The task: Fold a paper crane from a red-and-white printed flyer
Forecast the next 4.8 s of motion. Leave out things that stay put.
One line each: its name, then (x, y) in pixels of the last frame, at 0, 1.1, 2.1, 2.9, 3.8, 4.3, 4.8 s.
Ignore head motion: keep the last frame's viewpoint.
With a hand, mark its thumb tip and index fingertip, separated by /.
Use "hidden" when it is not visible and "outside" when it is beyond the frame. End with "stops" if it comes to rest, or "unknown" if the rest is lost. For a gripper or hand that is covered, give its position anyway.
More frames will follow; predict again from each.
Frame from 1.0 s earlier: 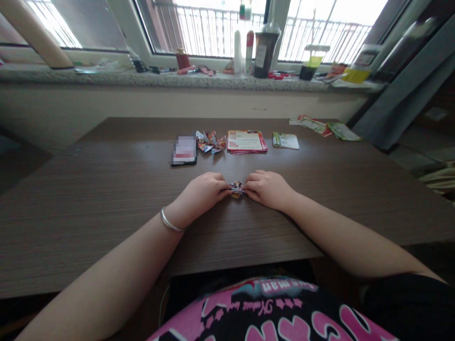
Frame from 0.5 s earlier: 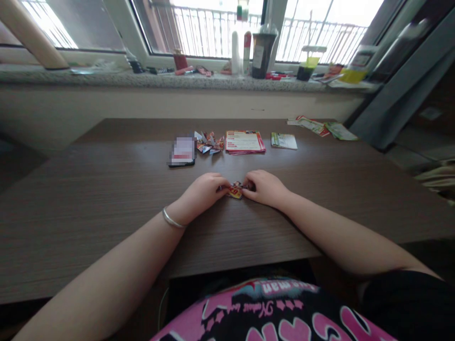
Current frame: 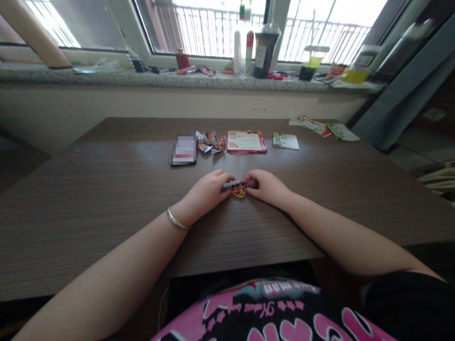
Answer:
left hand: (231, 190)/(234, 182) (221, 192)/(220, 192) (218, 191)/(215, 192) (227, 191)/(228, 191) (238, 190)/(235, 188) (236, 196)/(232, 195) (234, 189)/(234, 190)
right hand: (246, 189)/(245, 186) (248, 189)/(249, 190) (253, 189)/(254, 190) (255, 187)/(252, 186) (248, 186)/(246, 186) (247, 193)/(246, 192) (246, 188)/(246, 188)

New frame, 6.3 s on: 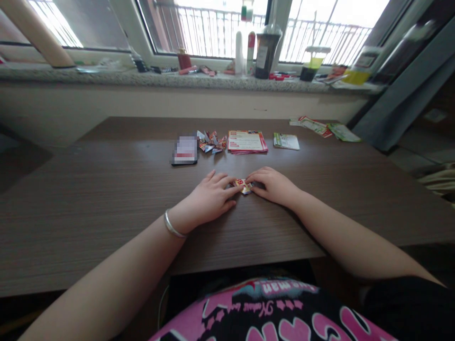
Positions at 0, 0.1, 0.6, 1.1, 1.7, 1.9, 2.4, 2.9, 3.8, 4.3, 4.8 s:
folded red-and-white flyer paper: (243, 186) (242, 186) (241, 186) (241, 188) (239, 195) (240, 197) (237, 193) (239, 192) (234, 183) (237, 185) (242, 190)
left hand: (234, 202)/(245, 187) (233, 201)/(243, 186) (225, 190)/(228, 182) (235, 188)/(231, 178) (243, 198)/(244, 186) (238, 198)/(244, 185) (238, 193)/(237, 182) (239, 193)/(238, 188) (234, 179)/(235, 175) (237, 183)/(235, 180) (244, 190)/(242, 193)
right hand: (251, 188)/(245, 185) (250, 189)/(244, 185) (249, 190)/(242, 186) (245, 195)/(242, 185) (245, 188)/(245, 170) (245, 189)/(243, 173) (242, 195)/(242, 191) (246, 189)/(247, 189) (248, 182)/(248, 178) (247, 183)/(248, 183) (249, 177)/(246, 180)

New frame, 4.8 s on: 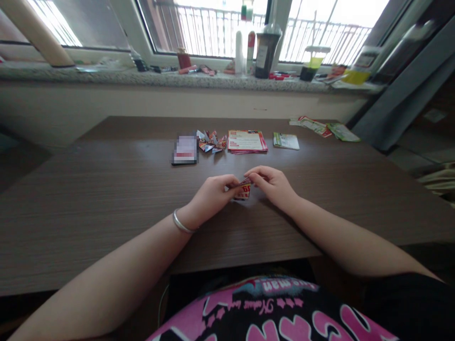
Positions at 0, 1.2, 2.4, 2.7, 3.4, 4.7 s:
folded red-and-white flyer paper: (242, 189) (240, 180) (241, 181) (239, 184) (236, 188) (250, 181)
left hand: (244, 189)/(242, 192) (244, 182)/(241, 185) (245, 179)/(243, 187) (240, 174)/(236, 185) (236, 176)/(235, 172) (244, 204)/(254, 191)
right hand: (249, 176)/(246, 179) (243, 184)/(247, 186) (236, 197)/(240, 196) (236, 198)/(237, 198) (239, 188)/(242, 190) (244, 170)/(256, 171)

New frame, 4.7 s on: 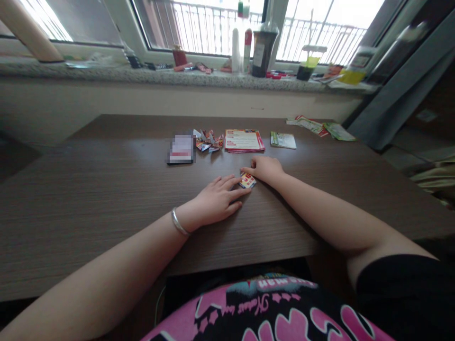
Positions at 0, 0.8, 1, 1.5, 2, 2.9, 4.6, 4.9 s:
folded red-and-white flyer paper: (247, 181) (247, 179) (246, 179) (245, 178) (241, 173) (242, 171) (243, 176) (243, 176)
left hand: (241, 204)/(251, 191) (243, 203)/(247, 185) (244, 203)/(246, 183) (243, 181)/(236, 183) (239, 174)/(238, 167) (237, 175)/(238, 171) (235, 178)/(237, 180) (238, 179)/(238, 181)
right hand: (241, 169)/(253, 171) (242, 163)/(251, 166) (243, 169)/(251, 166) (249, 170)/(248, 168) (242, 174)/(245, 167) (246, 174)/(244, 169) (254, 176)/(249, 179) (247, 179)/(246, 177)

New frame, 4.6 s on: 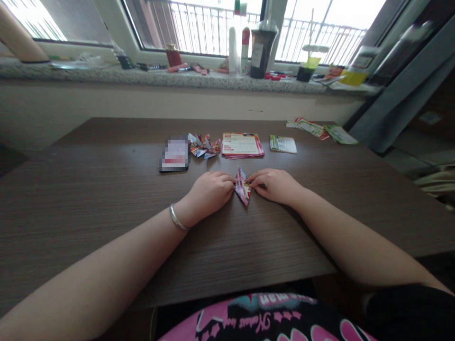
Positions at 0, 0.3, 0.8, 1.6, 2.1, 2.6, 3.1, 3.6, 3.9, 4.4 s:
left hand: (234, 190)/(236, 191) (237, 192)/(236, 192) (235, 188)/(235, 180) (236, 192)/(231, 183) (236, 186)/(238, 182) (236, 195)/(243, 193) (234, 190)/(243, 194) (233, 190)/(234, 185) stops
right hand: (255, 187)/(249, 190) (247, 191)/(245, 188) (247, 198)/(243, 191) (247, 190)/(242, 184) (251, 183)/(250, 184) (250, 193)/(249, 196) (248, 185)/(245, 184) (244, 191)/(248, 190) (243, 193)/(246, 188) (244, 191)/(241, 180)

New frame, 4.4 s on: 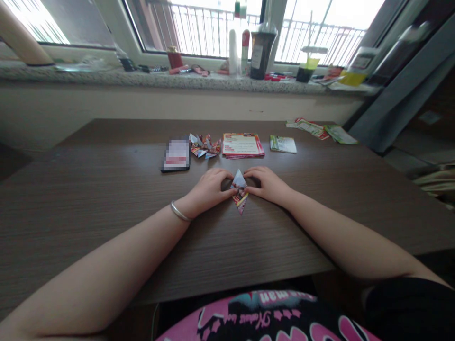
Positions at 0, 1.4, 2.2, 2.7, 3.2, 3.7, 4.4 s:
left hand: (237, 191)/(234, 182) (231, 188)/(238, 189) (230, 190)/(238, 191) (223, 194)/(230, 195) (231, 191)/(230, 189) (228, 192)/(235, 190) (236, 198)/(245, 187)
right hand: (244, 190)/(242, 179) (246, 188)/(238, 189) (247, 190)/(240, 192) (250, 190)/(243, 192) (248, 193)/(238, 186) (252, 195)/(241, 180) (247, 187)/(241, 186)

